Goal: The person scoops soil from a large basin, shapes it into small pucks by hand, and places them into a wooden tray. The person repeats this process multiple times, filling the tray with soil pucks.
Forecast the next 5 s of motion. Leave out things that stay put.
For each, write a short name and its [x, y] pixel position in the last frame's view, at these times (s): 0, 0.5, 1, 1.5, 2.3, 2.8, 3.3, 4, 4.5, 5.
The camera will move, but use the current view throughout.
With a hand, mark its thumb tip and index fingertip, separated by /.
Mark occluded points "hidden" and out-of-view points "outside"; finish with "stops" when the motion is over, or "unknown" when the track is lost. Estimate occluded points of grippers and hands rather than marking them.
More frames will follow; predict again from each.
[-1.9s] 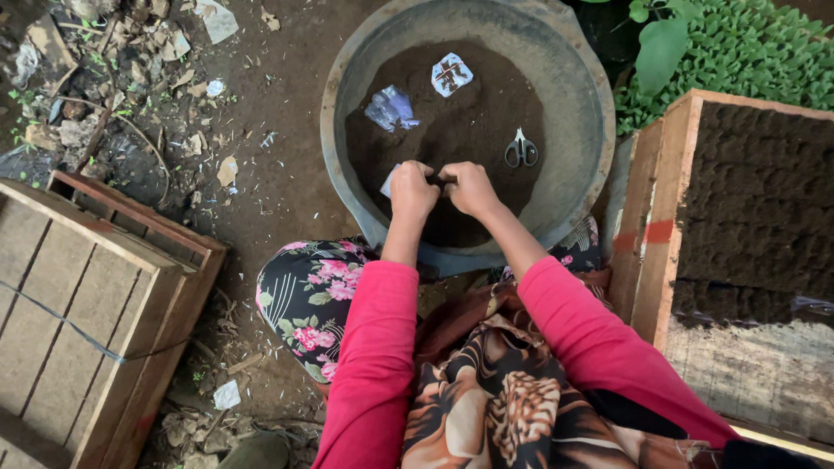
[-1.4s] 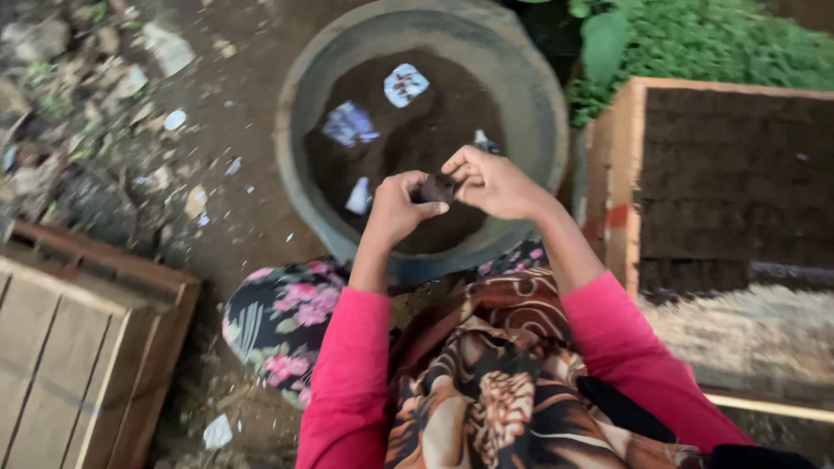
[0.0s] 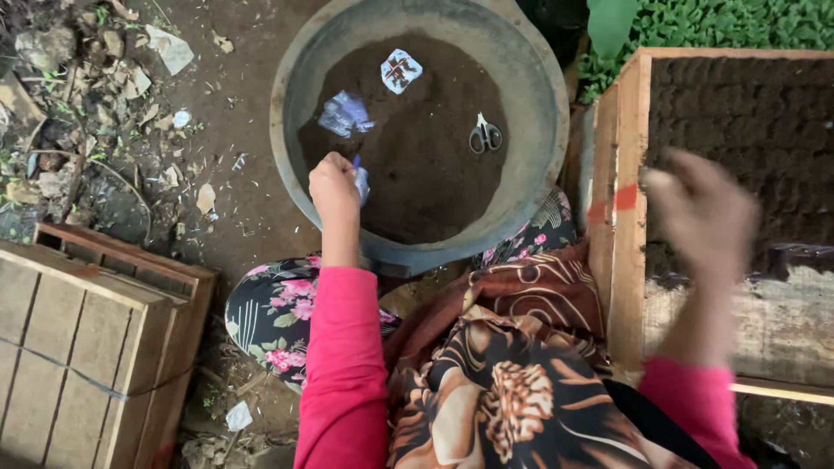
small plastic seedling bag: [357, 169] [403, 168] [389, 191] [383, 170] [390, 167] [398, 172] [433, 177] [832, 270] [791, 254] hidden
small plastic seedling bag: hidden [417, 177] [456, 209] [456, 209] [456, 209] [456, 209] [456, 209] [456, 209] [452, 184] [430, 158]
left hand: [348, 173]/[350, 173] [395, 163]/[399, 169] [382, 188]/[389, 187] [385, 180]/[383, 167] [401, 187]/[392, 181] [387, 186]/[386, 165] [452, 199]/[432, 144] [448, 207]/[445, 190] [459, 194]/[456, 185] [440, 161]/[430, 160]
right hand: [651, 170]/[663, 146] [416, 174]/[414, 165] [414, 119]/[424, 119] [397, 114]/[391, 129] [397, 137]/[391, 138] [410, 179]/[402, 171] [450, 198]/[445, 148] [824, 281]/outside [790, 271]/[792, 246] [439, 172]/[443, 148]

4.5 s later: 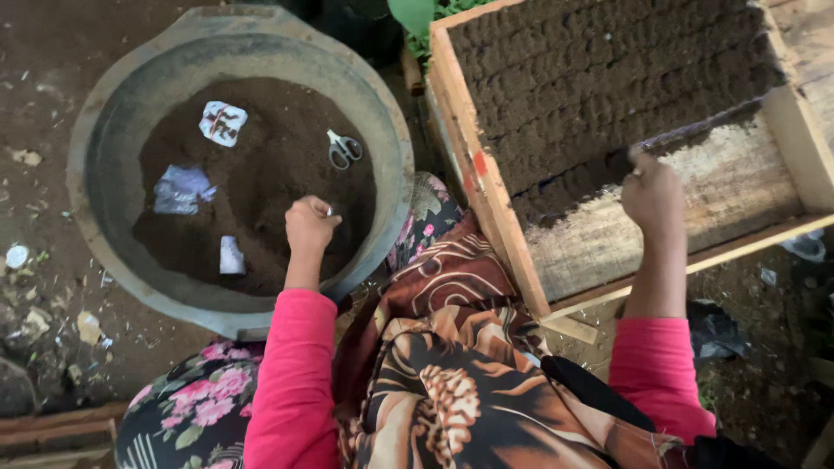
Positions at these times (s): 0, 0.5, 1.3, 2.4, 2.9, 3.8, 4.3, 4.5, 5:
small plastic seedling bag: [328, 211] [275, 207] [259, 226] [264, 214] [264, 211] [426, 173] [653, 150] [628, 158] hidden
left hand: [337, 219]/[330, 213] [285, 207]/[273, 211] [256, 230]/[252, 219] [274, 231]/[266, 223] [254, 233]/[248, 211] [272, 225]/[245, 195] [234, 246]/[236, 243] [238, 250]/[239, 246] [224, 244]/[226, 238]
right hand: [624, 181]/[620, 158] [283, 221]/[278, 196] [265, 160]/[281, 174] [246, 196]/[254, 182] [277, 212]/[268, 211] [421, 186]/[417, 164] [647, 158]/[661, 152] [649, 175]/[640, 156] [353, 165]/[339, 147]

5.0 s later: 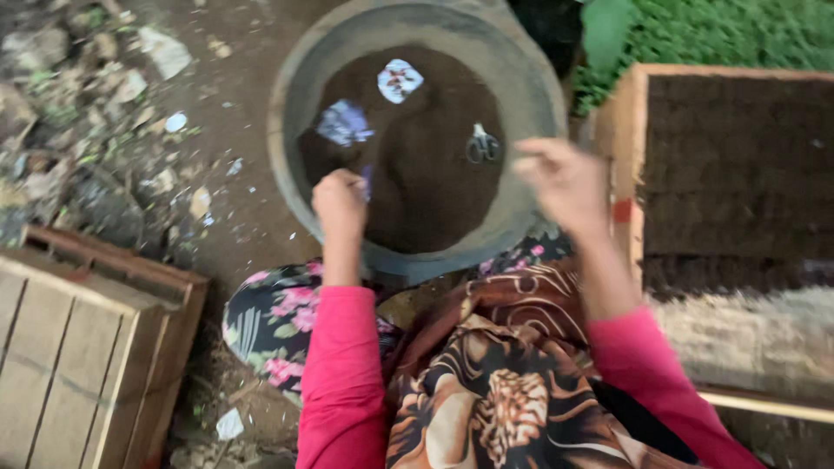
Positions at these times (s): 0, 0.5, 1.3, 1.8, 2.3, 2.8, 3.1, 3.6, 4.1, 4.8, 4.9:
black-handled scissors: [482, 143] [482, 143] [406, 90] [343, 86] stops
small plastic seedling bag: [365, 182] [401, 187] [406, 189] [387, 180] [390, 167] [394, 172] [403, 175] [409, 180] [599, 195] [816, 265] [806, 265]
small plastic seedling bag: hidden [424, 203] [457, 216] [457, 216] [457, 216] [457, 216] [457, 216] [457, 216] [457, 216] [457, 216] [454, 197]
left hand: [356, 188]/[360, 184] [397, 182]/[402, 187] [405, 199]/[412, 195] [389, 186]/[389, 181] [393, 183]/[387, 168] [402, 186]/[391, 181] [398, 187]/[394, 176] [420, 200]/[413, 180] [473, 202]/[477, 183] [461, 197]/[461, 195] [464, 193]/[463, 191]
right hand: [523, 165]/[520, 144] [420, 195]/[420, 190] [401, 81]/[414, 79] [416, 112]/[429, 106] [413, 102]/[394, 109] [397, 104]/[390, 116] [411, 182]/[403, 173] [432, 174]/[423, 171] [596, 202]/[611, 176] [828, 297]/[811, 262] [826, 298]/[825, 264]

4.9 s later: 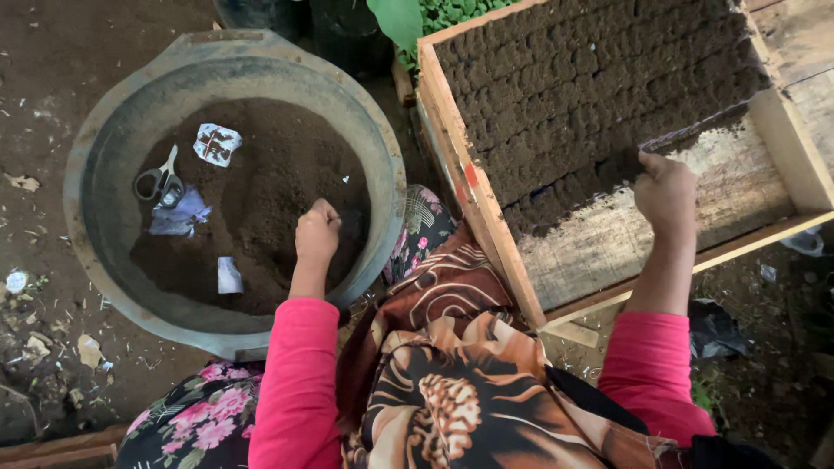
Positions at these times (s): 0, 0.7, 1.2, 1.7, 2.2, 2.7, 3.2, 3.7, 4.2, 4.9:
small plastic seedling bag: [339, 224] [285, 232] [283, 241] [282, 238] [272, 228] [284, 231] [298, 230] [470, 172] [654, 146] hidden
small plastic seedling bag: hidden hidden hidden hidden hidden hidden hidden hidden [232, 265] [211, 257]
left hand: [335, 223]/[332, 221] [263, 241]/[268, 245] [262, 245]/[255, 241] [255, 253]/[241, 244] [275, 250]/[261, 245] [269, 254]/[259, 240] [293, 258]/[280, 238] [261, 240]/[237, 220] [227, 271]/[229, 266] [217, 255]/[212, 255]
right hand: [652, 185]/[642, 155] [264, 246]/[264, 238] [258, 206]/[276, 204] [237, 176]/[223, 191] [217, 186]/[208, 196] [280, 244]/[270, 243] [290, 235]/[270, 227] [472, 186]/[469, 160] [653, 156]/[657, 154] [286, 211]/[275, 198]

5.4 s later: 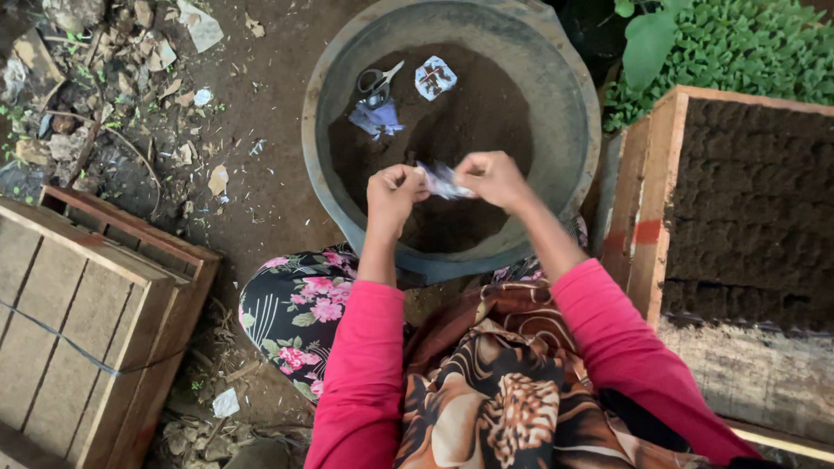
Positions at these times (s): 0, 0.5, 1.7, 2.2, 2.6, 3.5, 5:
small plastic seedling bag: [429, 177] [413, 185] [420, 176] [430, 181] [488, 180] outside hidden
small plastic seedling bag: [450, 186] [510, 196] [510, 196] [510, 196] [510, 196] [510, 196] [427, 172]
left hand: [421, 172]/[425, 179] [411, 176]/[413, 187] [425, 195]/[421, 183] [417, 199]/[416, 171] [500, 203]/[496, 158] [493, 191]/[496, 193] [427, 181]/[427, 169]
right hand: [456, 181]/[458, 176] [422, 157]/[435, 157] [425, 164]/[418, 164] [449, 189]/[441, 183] [497, 203]/[500, 156] outside [441, 159]/[456, 175]

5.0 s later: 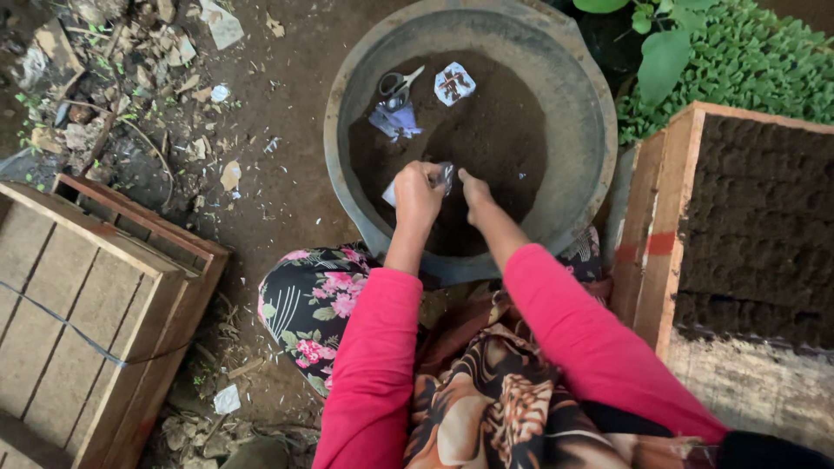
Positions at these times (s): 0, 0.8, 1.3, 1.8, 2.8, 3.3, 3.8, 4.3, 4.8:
small plastic seedling bag: [442, 177] [434, 182] [439, 179] [442, 182] outside hidden hidden hidden hidden
small plastic seedling bag: hidden hidden hidden hidden [389, 189] [386, 189] [423, 178] [441, 181] [427, 176]
left hand: [442, 186]/[442, 174] [435, 199]/[433, 190] [440, 195]/[434, 179] [433, 193]/[432, 166] [384, 186]/[386, 183] [383, 190]/[369, 190] [417, 178]/[419, 178] [431, 182]/[420, 171] [419, 180]/[419, 170]
right hand: [455, 165]/[468, 181] [467, 114]/[454, 122] [451, 178]/[445, 173] [464, 186]/[456, 180] outside outside [485, 183]/[483, 167] [467, 130]/[473, 124] [450, 130]/[442, 140]

